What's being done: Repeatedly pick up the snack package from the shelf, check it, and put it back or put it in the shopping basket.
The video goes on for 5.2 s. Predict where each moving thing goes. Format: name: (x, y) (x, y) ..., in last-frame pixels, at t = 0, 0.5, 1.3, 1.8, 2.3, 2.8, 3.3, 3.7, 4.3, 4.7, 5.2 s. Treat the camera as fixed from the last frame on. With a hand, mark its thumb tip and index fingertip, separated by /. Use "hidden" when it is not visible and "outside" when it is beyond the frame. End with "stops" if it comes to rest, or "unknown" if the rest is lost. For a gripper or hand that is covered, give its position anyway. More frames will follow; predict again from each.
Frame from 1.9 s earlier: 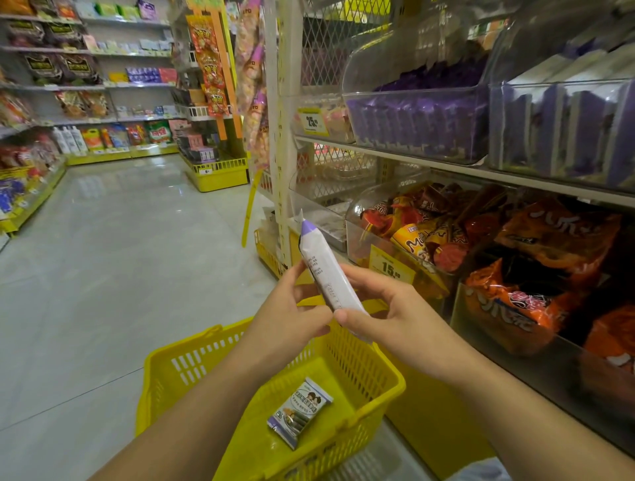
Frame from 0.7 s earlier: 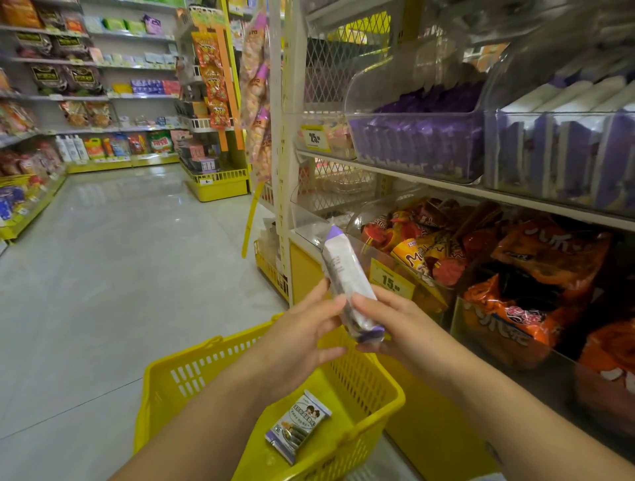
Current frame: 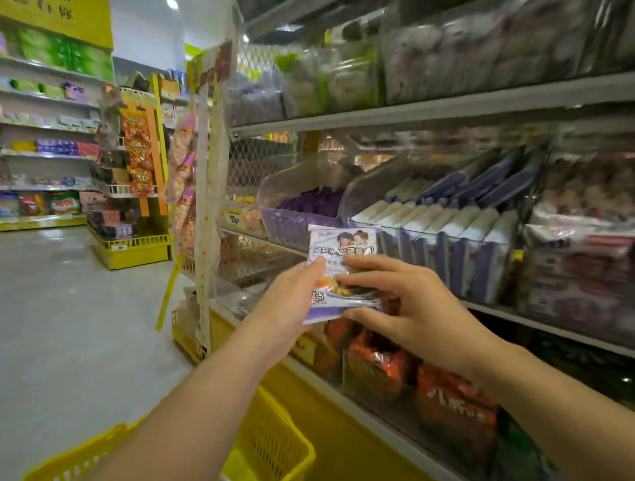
white and purple seaweed roll snack packet: (341, 273) (382, 197) (385, 202) stops
white and purple seaweed roll snack packet: (458, 177) (458, 177) (448, 173) (442, 171) (375, 160) (275, 318) (266, 375) (270, 386) (262, 390) (242, 385) (271, 345)
left hand: (323, 262)/(344, 268) (357, 209)/(368, 190) (366, 207)/(380, 190) (401, 212)/(406, 191) (340, 154)/(373, 180) (270, 317)/(276, 299) (256, 375)/(261, 354) (273, 386)/(269, 363) (249, 351)/(260, 347) (219, 342)/(238, 343) (252, 386)/(253, 354)
right hand: (343, 313)/(330, 277) (368, 212)/(370, 212) (421, 169)/(413, 159) (465, 158)/(460, 162) (407, 173)/(391, 152) (285, 303)/(289, 279) (276, 335)/(264, 346) (277, 339)/(264, 349) (278, 333)/(264, 350) (249, 397)/(241, 394) (276, 351)/(260, 355)

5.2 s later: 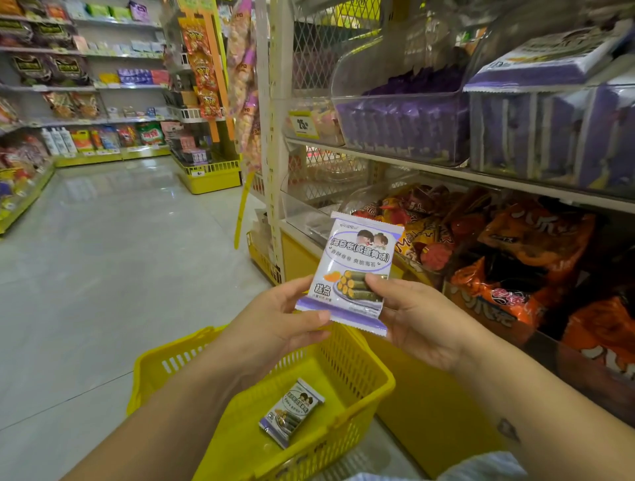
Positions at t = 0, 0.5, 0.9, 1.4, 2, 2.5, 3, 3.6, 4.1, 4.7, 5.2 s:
white and purple seaweed roll snack packet: (354, 272) (362, 264) (334, 263) (363, 301) (347, 297) (356, 287) (344, 292) (349, 299) (363, 290) (453, 219) outside
left hand: (332, 318)/(331, 280) (373, 321)/(331, 252) (367, 293)/(348, 256) (358, 336)/(369, 295) (325, 276)/(315, 243) (353, 307)/(339, 259) (336, 312)/(344, 274) (324, 293)/(331, 288) (367, 319)/(340, 262) (422, 214)/(450, 224) outside
right hand: (360, 280)/(339, 282) (366, 271)/(348, 274) (351, 272)/(337, 256) (384, 255)/(372, 251) (360, 289)/(342, 273) (358, 289)/(355, 276) (344, 311)/(336, 261) (350, 313)/(336, 273) (365, 292)/(354, 279) (470, 286)/(443, 206) outside

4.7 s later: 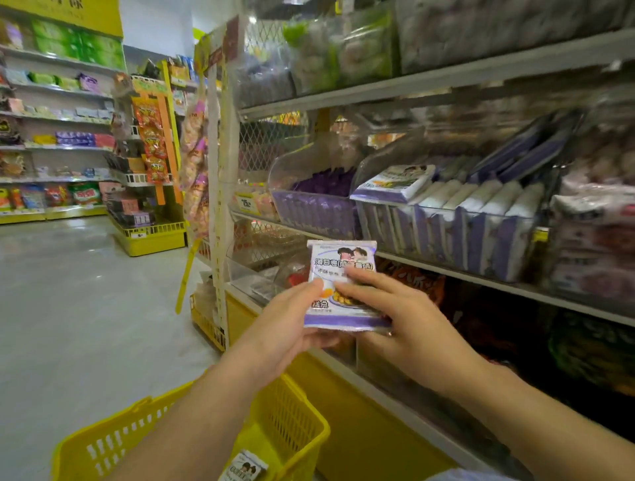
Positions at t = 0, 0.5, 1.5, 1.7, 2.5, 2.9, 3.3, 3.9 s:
white and purple seaweed roll snack packet: (343, 284) (446, 169) (446, 185) stops
white and purple seaweed roll snack packet: (511, 149) (511, 149) (505, 165) (498, 160) (346, 190) (277, 306) (280, 354) (273, 376)
left hand: (322, 282)/(342, 287) (405, 162)/(405, 157) (434, 196)/(443, 174) (434, 197)/(442, 175) (304, 171)/(347, 184) (263, 319)/(263, 292) (263, 367)/(268, 337) (252, 331)/(264, 330)
right hand: (345, 327)/(329, 278) (450, 177)/(438, 164) (507, 165)/(495, 157) (514, 138)/(506, 146) (369, 195)/(357, 187) (289, 293)/(294, 265) (287, 313)/(274, 318) (282, 323)/(266, 332)

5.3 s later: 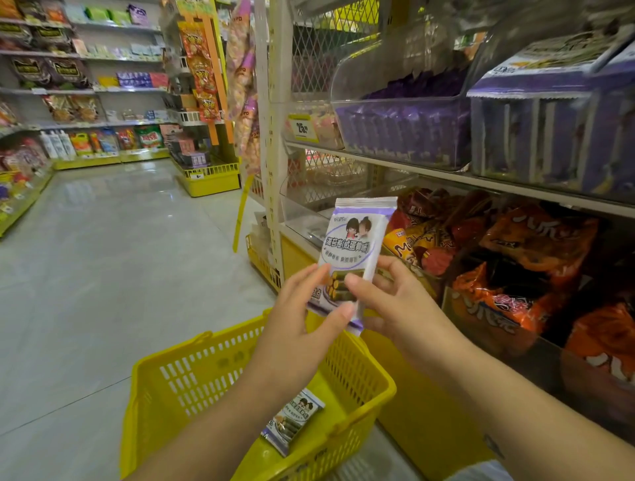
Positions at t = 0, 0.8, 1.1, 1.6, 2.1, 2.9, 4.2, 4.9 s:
white and purple seaweed roll snack packet: (351, 260) (337, 300) (339, 297) (324, 289) (332, 295) (330, 305) (326, 290) outside
left hand: (357, 303)/(338, 259) (331, 326)/(343, 281) (322, 309)/(312, 251) (309, 302)/(304, 255) (319, 314)/(302, 255) (332, 332)/(334, 279) (343, 289)/(345, 270) outside
right hand: (346, 277)/(349, 262) (365, 262)/(353, 251) (363, 261)/(351, 232) (340, 323)/(333, 245) (360, 327)/(342, 270) (320, 348)/(311, 270) (345, 300)/(334, 290) outside

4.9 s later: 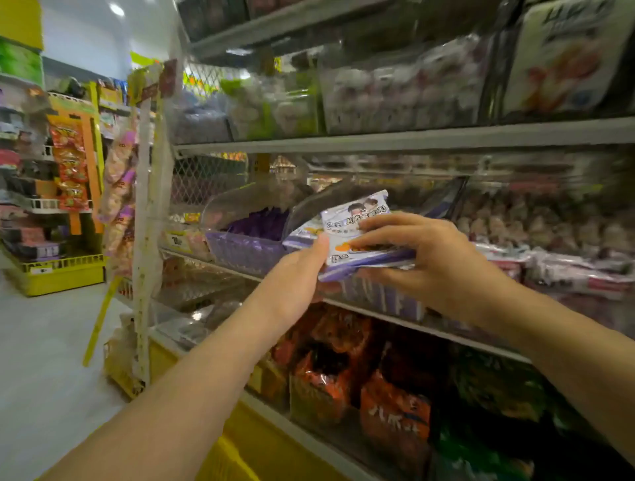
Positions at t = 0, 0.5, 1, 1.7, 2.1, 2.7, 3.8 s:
white and purple seaweed roll snack packet: (361, 236) (413, 246) (421, 239) stops
left hand: (325, 233)/(351, 261) (395, 236)/(397, 224) (395, 244)/(395, 223) (336, 224)/(342, 214) (309, 221)/(319, 213) (295, 232)/(315, 225) (301, 246)/(311, 222)
right hand: (357, 273)/(346, 246) (411, 240)/(415, 227) (396, 246)/(397, 230) (360, 201)/(361, 204) (345, 191)/(345, 188) (352, 200)/(356, 205) (377, 167)/(379, 172)

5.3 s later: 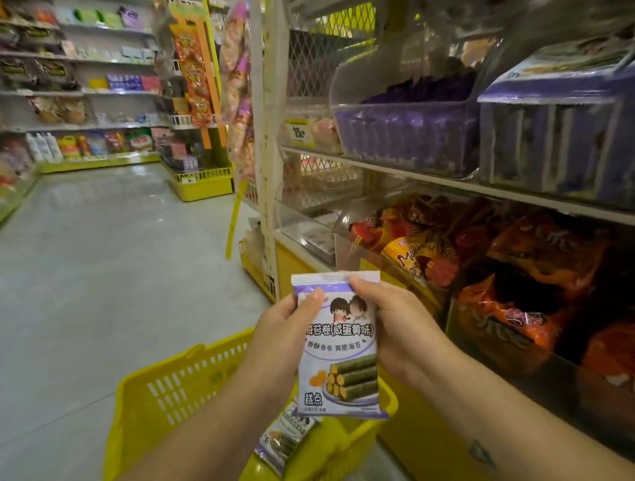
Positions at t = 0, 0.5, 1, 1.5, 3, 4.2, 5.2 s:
white and purple seaweed roll snack packet: (338, 345) (341, 338) (330, 330) (340, 306) (324, 290) (323, 285) (347, 302)
left hand: (321, 293)/(335, 298) (311, 289)/(332, 287) (287, 276)/(311, 279) (316, 315)/(330, 298) (306, 292)/(307, 258) (317, 282)/(314, 252) (364, 346)/(324, 252)
right hand: (345, 284)/(326, 290) (361, 269)/(332, 271) (345, 343)/(324, 336) (358, 302)/(328, 309) (350, 312)/(333, 262) (344, 346)/(345, 276) (348, 302)/(330, 270)

